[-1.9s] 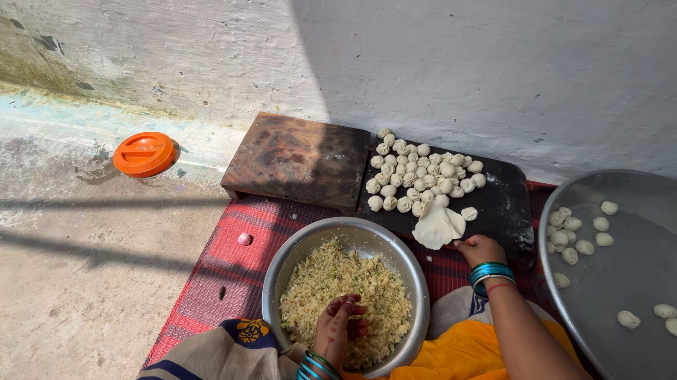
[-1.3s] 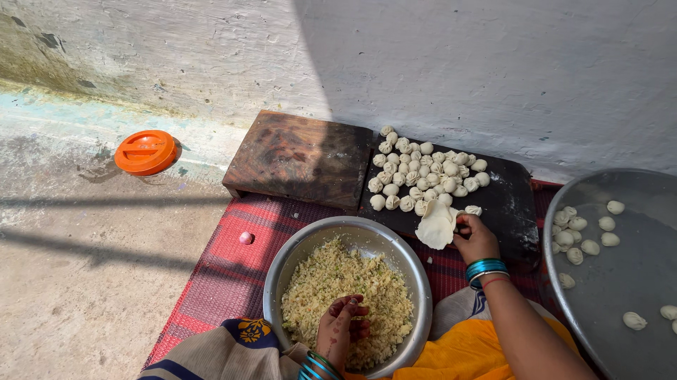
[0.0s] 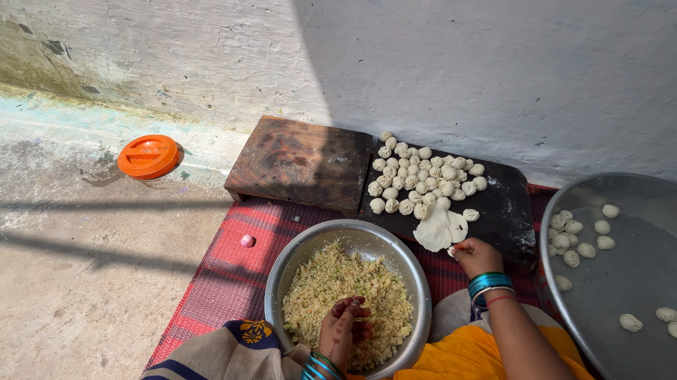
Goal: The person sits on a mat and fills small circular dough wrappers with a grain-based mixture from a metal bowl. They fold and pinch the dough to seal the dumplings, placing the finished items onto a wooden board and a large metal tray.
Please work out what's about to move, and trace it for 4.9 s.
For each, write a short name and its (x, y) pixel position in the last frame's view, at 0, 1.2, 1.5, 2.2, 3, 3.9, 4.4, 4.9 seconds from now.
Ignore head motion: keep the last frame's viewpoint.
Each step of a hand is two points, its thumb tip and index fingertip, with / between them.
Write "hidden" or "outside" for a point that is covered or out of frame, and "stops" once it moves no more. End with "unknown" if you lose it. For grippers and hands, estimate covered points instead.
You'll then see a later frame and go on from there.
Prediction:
round dough wrapper / dumpling: (433, 229) (429, 233) (366, 288) (341, 314) (347, 316) (347, 313) (349, 311) (353, 320)
small dough scrap: (452, 251) (486, 243) stops
left hand: (353, 304)/(361, 300) (352, 304)/(360, 302) (332, 293)/(355, 297) (325, 304)/(336, 300) (335, 309)/(346, 306) (348, 312)/(351, 303) (355, 310)/(354, 297) (356, 315)/(356, 295)
right hand: (452, 251)/(455, 250) (438, 236)/(443, 232) (380, 299)/(375, 290) (369, 339)/(366, 314) (364, 313)/(350, 296) (368, 318)/(367, 314) (369, 314)/(362, 304) (367, 322)/(357, 308)

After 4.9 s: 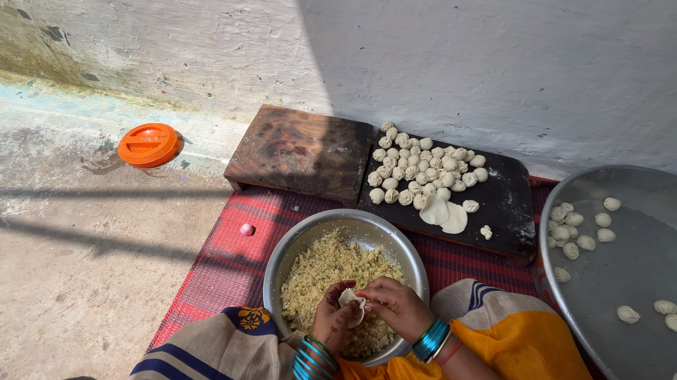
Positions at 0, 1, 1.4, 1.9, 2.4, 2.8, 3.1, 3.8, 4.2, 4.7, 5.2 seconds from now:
left hand: (355, 301)/(355, 282) (350, 304)/(351, 284) (354, 309)/(357, 288) (354, 303)/(355, 288) (345, 296)/(357, 287) (347, 287)/(361, 289) (345, 283)/(363, 292) (345, 291)/(361, 293) (349, 286)/(362, 286) (344, 287)/(358, 289) (354, 284)/(364, 297)
right hand: (366, 307)/(356, 293) (369, 309)/(360, 300) (369, 313)/(361, 304) (367, 307)/(366, 300) (371, 301)/(371, 292) (366, 303)/(370, 296) (361, 311)/(361, 301) (361, 308)/(361, 302) (369, 301)/(365, 286) (370, 301)/(364, 285) (369, 299)/(366, 292)

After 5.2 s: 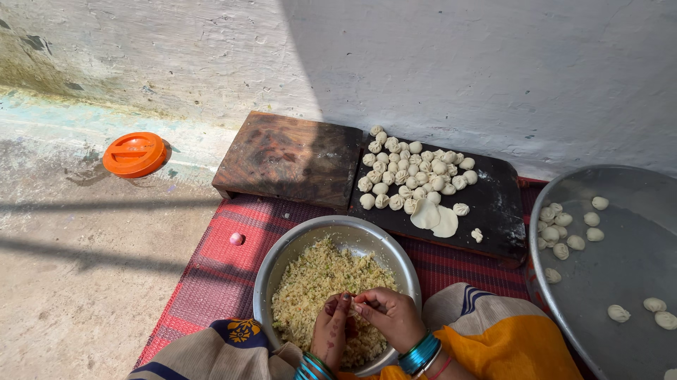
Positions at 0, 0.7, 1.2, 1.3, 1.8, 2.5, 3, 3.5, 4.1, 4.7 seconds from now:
round dough wrapper / dumpling: (351, 305) (585, 244) (595, 309) stops
round dough wrapper / dumpling: (425, 214) (425, 214) (425, 214) (425, 214) (425, 214) (365, 248) (322, 308) (323, 305) (336, 307) (336, 308)
left hand: (343, 292)/(355, 304) (334, 285)/(358, 298) (331, 284)/(354, 295) (332, 284)/(355, 297) (334, 283)/(356, 295) (318, 285)/(340, 283) (301, 293)/(311, 286) (305, 294)/(315, 287) (314, 296)/(328, 290) (329, 300)/(333, 289)
right hand: (358, 307)/(356, 300) (591, 244)/(599, 251) (476, 231)/(476, 220) (473, 232)/(472, 225) (462, 217)/(458, 210) (372, 258)/(367, 253) (352, 284)/(352, 283) (359, 323)/(348, 303) (349, 300)/(339, 286) (368, 282)/(359, 276)

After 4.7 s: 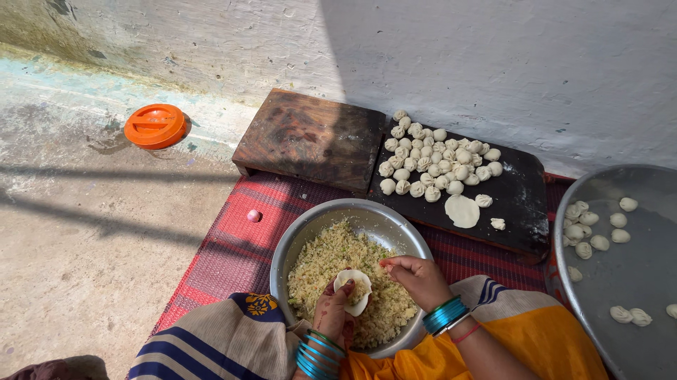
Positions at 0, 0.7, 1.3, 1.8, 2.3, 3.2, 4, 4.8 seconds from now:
right hand: (390, 268)/(381, 261) (370, 299)/(367, 289) (369, 297)/(367, 292) (372, 289)/(367, 283) (372, 292)/(370, 286) (371, 294)/(370, 287) (369, 296)/(372, 290) (373, 288)/(375, 283)

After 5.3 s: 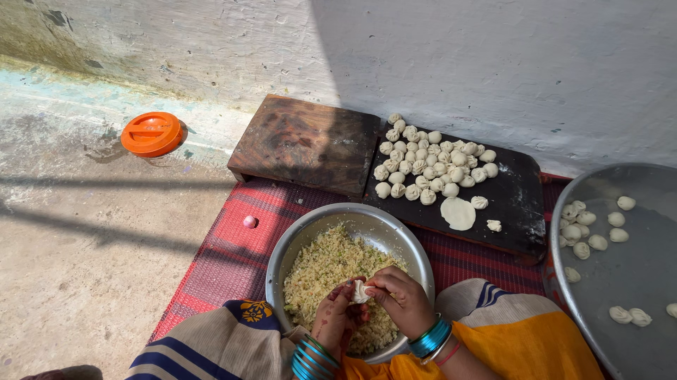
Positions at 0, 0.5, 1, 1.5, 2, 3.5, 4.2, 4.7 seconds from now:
round dough wrapper / dumpling: (360, 292) (362, 296) (615, 226) hidden hidden hidden hidden hidden
round dough wrapper / dumpling: (458, 213) (458, 213) (458, 213) (458, 213) (458, 213) (338, 298) (345, 297) (332, 295)
round dough wrapper: hidden hidden hidden hidden hidden hidden (434, 229) (453, 214)
left hand: (348, 285)/(363, 281) (359, 290)/(362, 285) (347, 282)/(358, 282) (348, 280)/(358, 277) (351, 280)/(360, 276) (324, 284)/(333, 276) (330, 285)/(338, 281) (316, 281)/(325, 276)
right hand: (367, 292)/(367, 286) (370, 296)/(372, 291) (599, 242)/(604, 234) (494, 224)/(498, 223) (477, 211)/(476, 201) (428, 248)/(432, 245) (440, 225)/(442, 223) (383, 271)/(384, 267)

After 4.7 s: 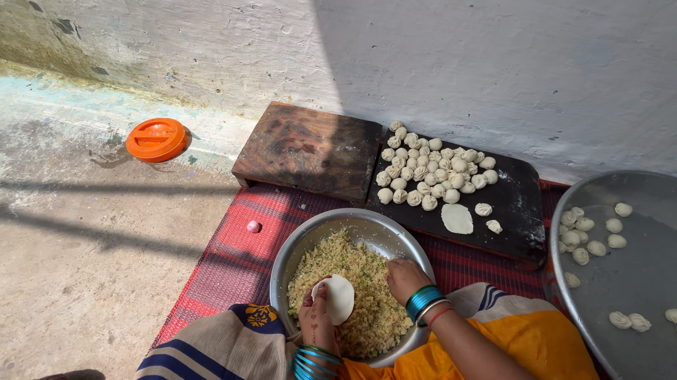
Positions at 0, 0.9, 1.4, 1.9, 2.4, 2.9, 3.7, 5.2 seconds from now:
round dough wrapper / dumpling: (335, 299) (353, 299) stops
left hand: (320, 285)/(329, 279) (333, 283)/(344, 280) (337, 291)/(349, 281) (347, 294)/(352, 281) (359, 303)/(359, 289) (354, 305)/(353, 282) (352, 307)/(348, 284) (354, 302)/(357, 280)
right hand: (385, 275)/(386, 271) (378, 291)/(367, 276) (362, 300)/(355, 292) (377, 298)/(377, 291) (370, 299)/(365, 287) (368, 304)/(364, 295) (367, 309)/(366, 300) (364, 309)/(364, 299)

